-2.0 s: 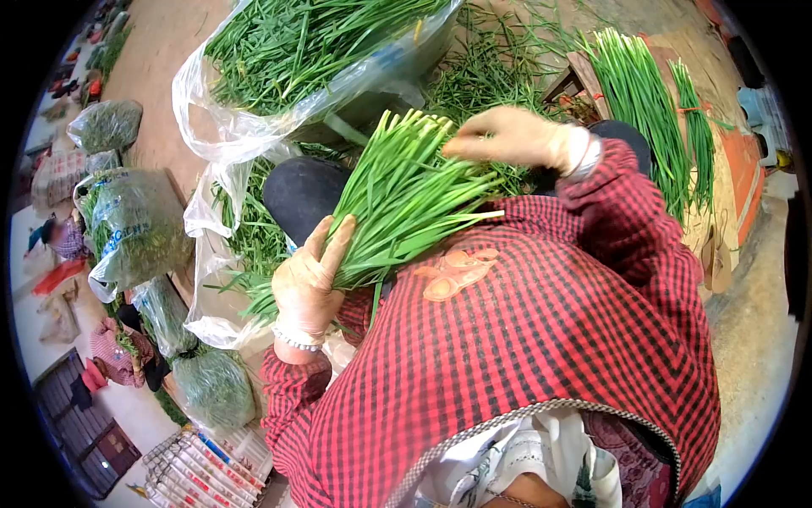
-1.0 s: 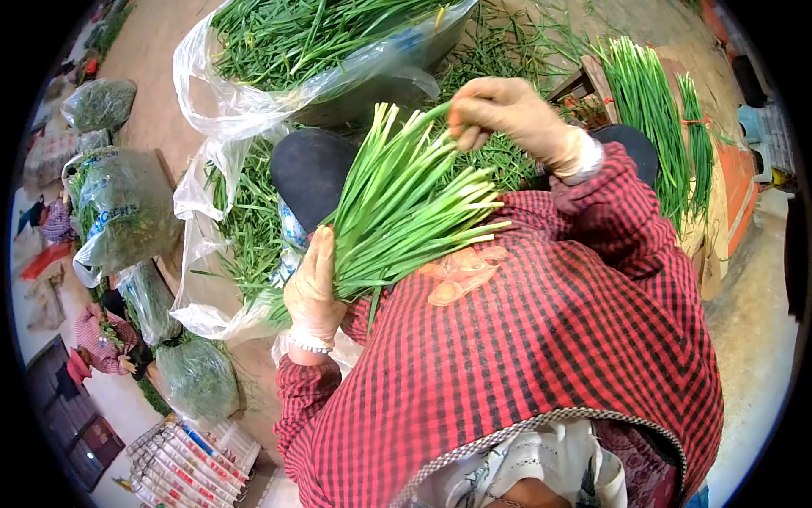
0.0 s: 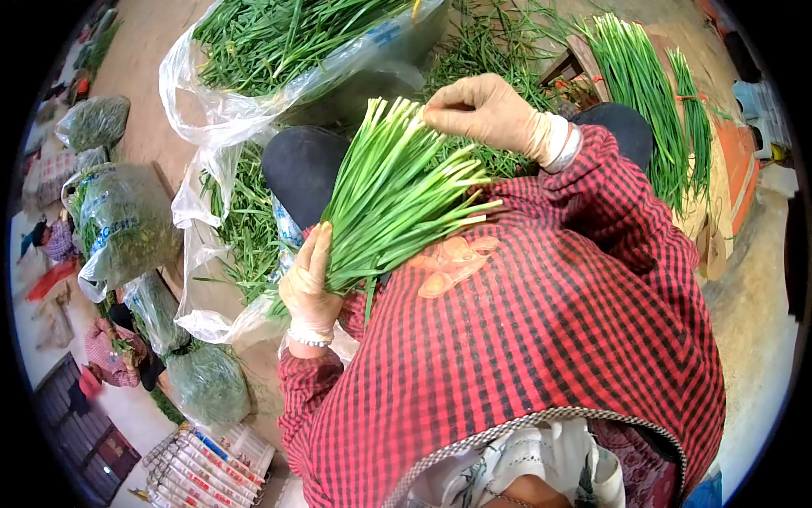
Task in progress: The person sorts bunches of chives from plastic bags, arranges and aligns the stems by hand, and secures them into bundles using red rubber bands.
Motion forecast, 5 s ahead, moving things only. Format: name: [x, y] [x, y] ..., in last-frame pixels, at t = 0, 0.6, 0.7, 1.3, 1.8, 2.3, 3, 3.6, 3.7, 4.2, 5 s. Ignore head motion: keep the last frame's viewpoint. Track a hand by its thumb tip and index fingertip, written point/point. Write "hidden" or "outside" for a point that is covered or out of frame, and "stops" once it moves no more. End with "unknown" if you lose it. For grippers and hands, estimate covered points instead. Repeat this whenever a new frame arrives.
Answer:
handful of green chives: [387, 203] [416, 91] [460, 65] [619, 36] [580, 69] [564, 91] [532, 122] [533, 119] [538, 115] [522, 119] [524, 130]
left hand: [338, 269]/[329, 223] [375, 173]/[347, 116] [409, 152]/[383, 81] [448, 63]/[445, 52] [444, 20]/outside [366, 16]/[378, 25] [447, 125]/[455, 102] [283, 92]/[278, 95] [262, 112]/[256, 115] [418, 98]/[416, 93] [436, 127]/[430, 126]
right hand: [431, 120]/[431, 115] [468, 171]/[437, 142] [488, 102]/[428, 100] [634, 89]/[595, 75] [620, 156]/[575, 115] [608, 180]/[569, 134] [573, 202]/[539, 163] [581, 195]/[554, 160] [584, 192]/[559, 161] [566, 196]/[541, 156] [570, 206]/[543, 168]

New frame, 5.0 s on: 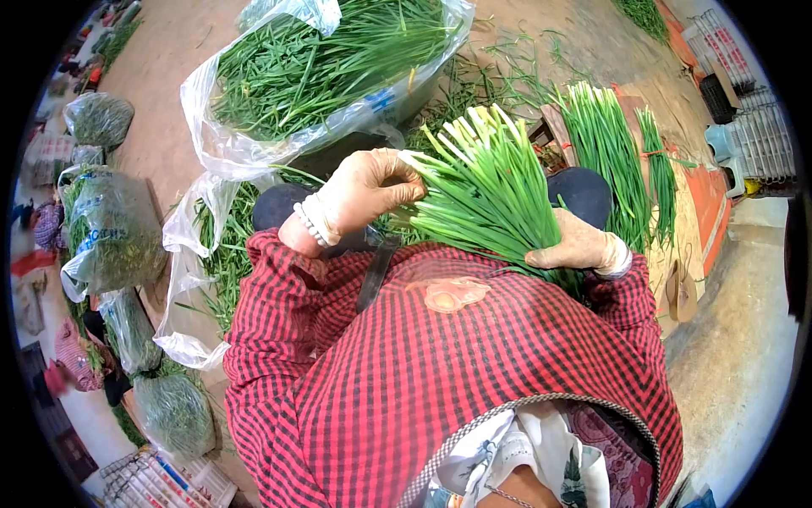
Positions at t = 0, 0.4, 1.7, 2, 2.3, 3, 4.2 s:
handful of green chives: [492, 197] [528, 187] [485, 173] [476, 179] [474, 178] [478, 191] [471, 182]
left hand: [418, 193]/[413, 191] [342, 180]/[338, 172] [400, 109]/[425, 84] [420, 113]/[432, 92] [425, 121]/[443, 99] [442, 123]/[468, 94] [412, 100]/[416, 73]
right hand: [529, 261]/[507, 229] [556, 250]/[539, 214] [503, 247]/[480, 212] [506, 198]/[495, 162] [510, 180]/[499, 158] [503, 121]/[499, 97] [446, 89]/[431, 85]

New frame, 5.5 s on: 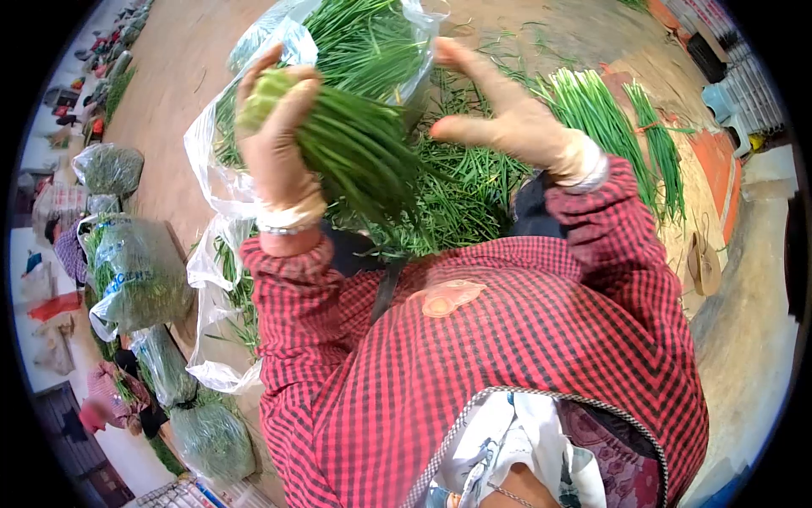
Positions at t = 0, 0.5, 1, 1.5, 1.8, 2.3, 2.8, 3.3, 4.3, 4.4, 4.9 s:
handful of green chives: [343, 140] [377, 171] [348, 186] [326, 213] [424, 141] [583, 154] [649, 234] [662, 292] [693, 239] [691, 218] [596, 132]
left hand: [303, 84]/[274, 53] [226, 147]/[222, 116] [224, 180]/[212, 151] [224, 222]/[201, 180] [423, 123]/[379, 48] [527, 212]/[521, 180] [475, 157]/[479, 152] [594, 159]/[589, 151] [606, 153]/[606, 150] [609, 143]/[608, 139] [508, 110]/[499, 114]
right hand: [444, 129]/[446, 50] [525, 128]/[510, 119] [434, 212]/[426, 194] [507, 153]/[498, 127] [413, 226]/[421, 81] [600, 117]/[584, 83] [733, 242]/[721, 209] [705, 276]/[699, 250] [711, 217]/[707, 199] [696, 197]/[693, 178] [574, 110]/[607, 94]

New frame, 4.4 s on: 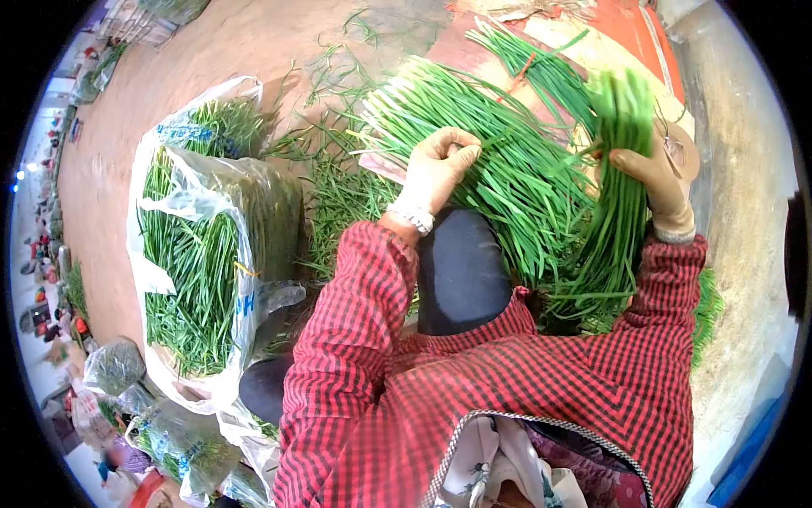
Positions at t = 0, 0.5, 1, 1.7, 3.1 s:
handful of green chives: [618, 197] [453, 140] [448, 144] [456, 151] [456, 151]
large stack of aligned chives: [495, 150] [495, 150] [448, 154] [457, 163] [457, 163]
red tie band: hidden hidden hidden [424, 180] [442, 134]
left hand: [472, 148]/[470, 143] [354, 181]/[355, 178] [438, 154]/[404, 137] [435, 205]/[424, 184] [426, 145]/[437, 154]
right hand: [616, 154]/[603, 119] [419, 123]/[447, 69] [415, 132]/[431, 90] [536, 89]/[530, 97] [445, 101]/[453, 97]

